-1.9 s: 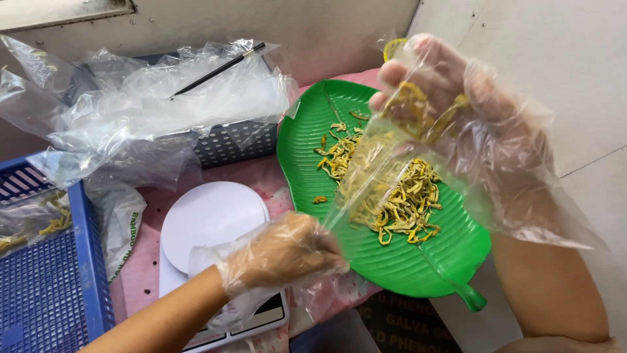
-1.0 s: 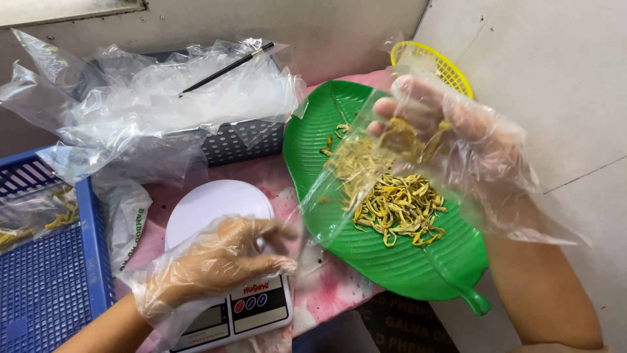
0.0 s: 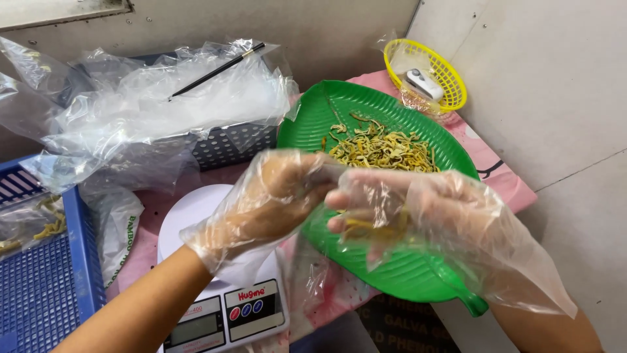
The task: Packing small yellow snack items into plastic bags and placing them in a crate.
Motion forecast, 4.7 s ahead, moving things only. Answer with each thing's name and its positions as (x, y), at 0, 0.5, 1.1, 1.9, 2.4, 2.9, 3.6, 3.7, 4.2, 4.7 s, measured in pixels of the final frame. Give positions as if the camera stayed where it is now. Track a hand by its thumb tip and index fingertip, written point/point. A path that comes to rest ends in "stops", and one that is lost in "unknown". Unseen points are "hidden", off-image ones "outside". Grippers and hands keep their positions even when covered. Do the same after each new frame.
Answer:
clear plastic bag with yellow snack strips: (370, 216) (372, 173) (370, 186) (369, 173) (364, 174) (366, 177) (361, 186) stops
left hand: (341, 185)/(341, 189) (332, 227)/(326, 236) (333, 173)/(346, 166) (358, 190)/(361, 158) (352, 188)/(348, 185) (353, 187)/(356, 190) (335, 159)/(335, 181) (330, 156)/(331, 177) (327, 156)/(324, 176) (323, 155)/(329, 174)
right hand: (413, 201)/(346, 177) (428, 140)/(360, 117) (392, 184)/(346, 157) (380, 155)/(373, 146) (385, 159)/(390, 150) (382, 154)/(368, 149) (386, 147)/(391, 173) (385, 152)/(380, 171) (371, 171)/(366, 170) (388, 168)/(380, 183)

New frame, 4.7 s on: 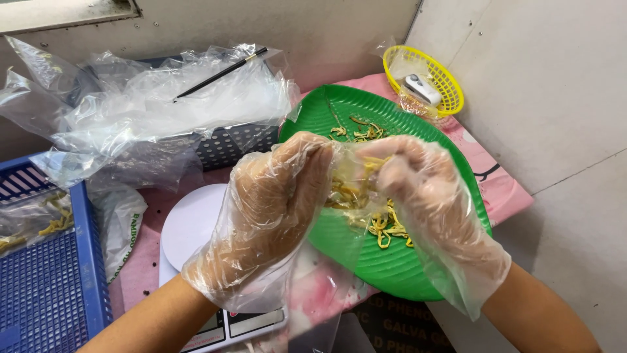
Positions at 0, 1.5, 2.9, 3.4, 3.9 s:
clear plastic bag with yellow snack strips: (355, 184) (363, 154) (351, 219) (345, 218) (338, 194)
left hand: (322, 152)/(328, 171) (342, 190)/(322, 204) (349, 197)/(357, 163) (316, 149)/(336, 115) (319, 143)/(347, 110)
right hand: (384, 166)/(377, 181) (375, 154)/(378, 154) (353, 230)/(342, 223) (353, 228)/(354, 227) (353, 207)/(355, 203)

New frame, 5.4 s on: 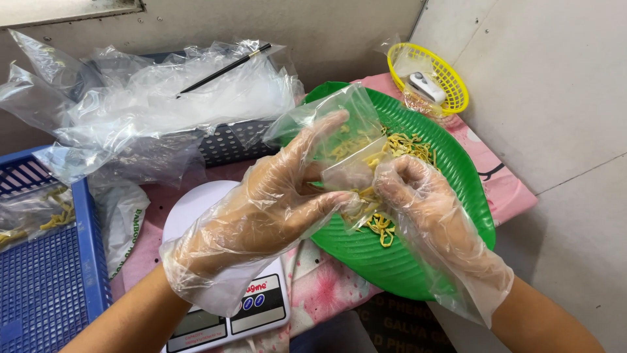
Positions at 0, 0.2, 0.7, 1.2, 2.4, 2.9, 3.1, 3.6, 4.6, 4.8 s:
clear plastic bag with yellow snack strips: (355, 178) (352, 185) (355, 176) (372, 154) (373, 154) (365, 157) (371, 142) (369, 158) (358, 223) (362, 221)
left hand: (347, 196)/(345, 116) (336, 181)/(339, 118) (313, 147)/(284, 120) (344, 174)/(341, 142) (353, 189)/(353, 166) (344, 176)/(334, 175) (325, 150)/(302, 129) (340, 219)/(383, 227) (359, 236)/(385, 191) (358, 234)/(384, 188)
right hand: (384, 182)/(389, 188) (373, 186)/(381, 195) (382, 170)/(349, 154) (400, 149)/(378, 141) (391, 155)/(386, 156) (376, 172)/(390, 165) (384, 152)/(399, 149) (382, 173)/(383, 173) (374, 223)/(363, 212) (384, 219)/(382, 213)

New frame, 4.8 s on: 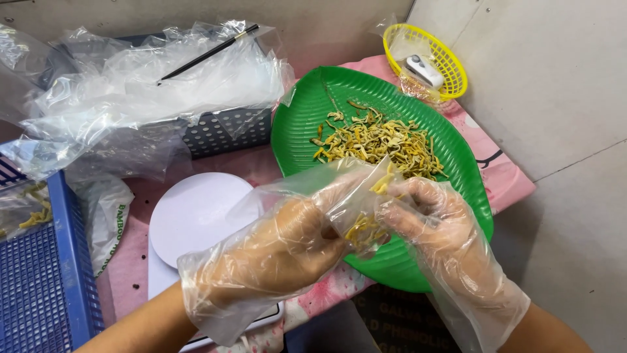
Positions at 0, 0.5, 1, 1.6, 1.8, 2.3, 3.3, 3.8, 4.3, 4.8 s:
clear plastic bag with yellow snack strips: (361, 214) (370, 205) (379, 207) (392, 215) (390, 220) (391, 219) (381, 223) (381, 220) (390, 208) (391, 225)
left hand: (356, 229)/(384, 179) (363, 235)/(376, 163) (391, 278)/(388, 180) (377, 277)/(390, 189) (375, 277)/(379, 190) (370, 225)/(390, 181) (356, 216)/(346, 167) (344, 209)/(367, 179) (370, 215)/(376, 187) (369, 219)/(373, 214)
right hand: (384, 210)/(381, 205) (389, 199)/(392, 204) (388, 204)/(399, 194) (409, 207)/(382, 182) (386, 222)/(385, 221) (392, 229)/(402, 217) (390, 223)/(363, 198) (389, 225)/(386, 203) (422, 231)/(405, 208) (391, 233)/(395, 217)

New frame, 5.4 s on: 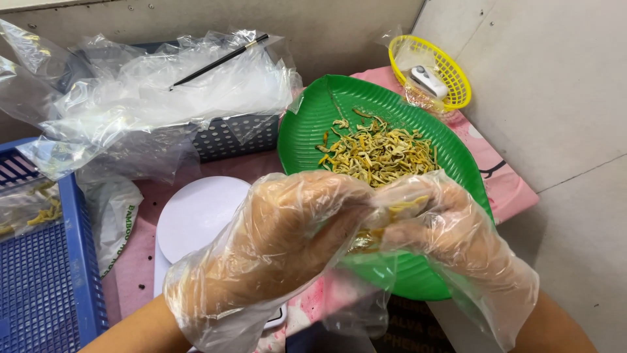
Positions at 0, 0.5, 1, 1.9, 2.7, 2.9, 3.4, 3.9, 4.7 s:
clear plastic bag with yellow snack strips: (382, 224) (373, 205) (373, 205) (389, 196) (380, 240) (382, 228) (374, 224) (376, 223) (379, 206)
left hand: (360, 206)/(365, 206) (374, 218)/(347, 202) (358, 221)/(354, 179) (359, 249)/(380, 253) (350, 227)/(389, 200) (336, 226)/(383, 181) (341, 241)/(362, 256) (343, 266)/(380, 218) (362, 221)/(347, 236)
right hand: (384, 237)/(369, 200) (377, 203)/(380, 203) (371, 212)/(357, 177) (443, 206)/(419, 202) (389, 246)/(387, 234) (392, 232)/(395, 233) (373, 225)/(377, 210) (376, 223)/(395, 209) (405, 206)/(416, 178)

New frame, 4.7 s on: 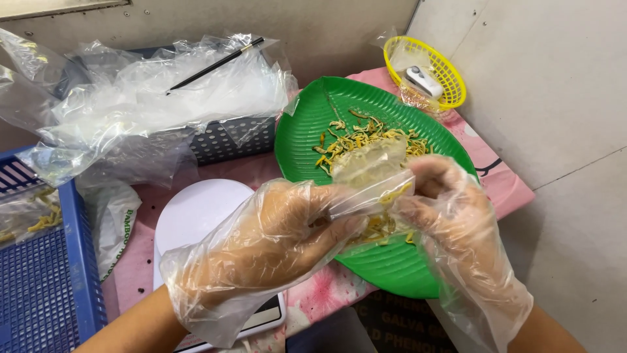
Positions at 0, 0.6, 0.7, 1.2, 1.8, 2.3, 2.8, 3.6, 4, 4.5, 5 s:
clear plastic bag with yellow snack strips: (375, 206) (382, 210) (383, 206) (391, 238) (397, 236) (396, 233) (381, 228) (322, 228) (242, 259) (76, 307) outside
left hand: (357, 222)/(343, 237) (367, 229)/(382, 202) (371, 229)/(340, 201) (375, 243)/(384, 221) (373, 242)/(370, 230) (356, 217)/(357, 228) (355, 213)/(349, 219) (307, 246)/(299, 209) (202, 290)/(203, 295) outside/(35, 338) outside
right hand: (401, 205)/(411, 177) (380, 221)/(381, 212) (380, 217)/(381, 212) (381, 238)/(388, 232) (387, 242)/(402, 208) (395, 234)/(408, 222) (374, 235)/(370, 207) (347, 214)/(349, 210) (271, 234)/(278, 238) (100, 273)/(124, 276) outside

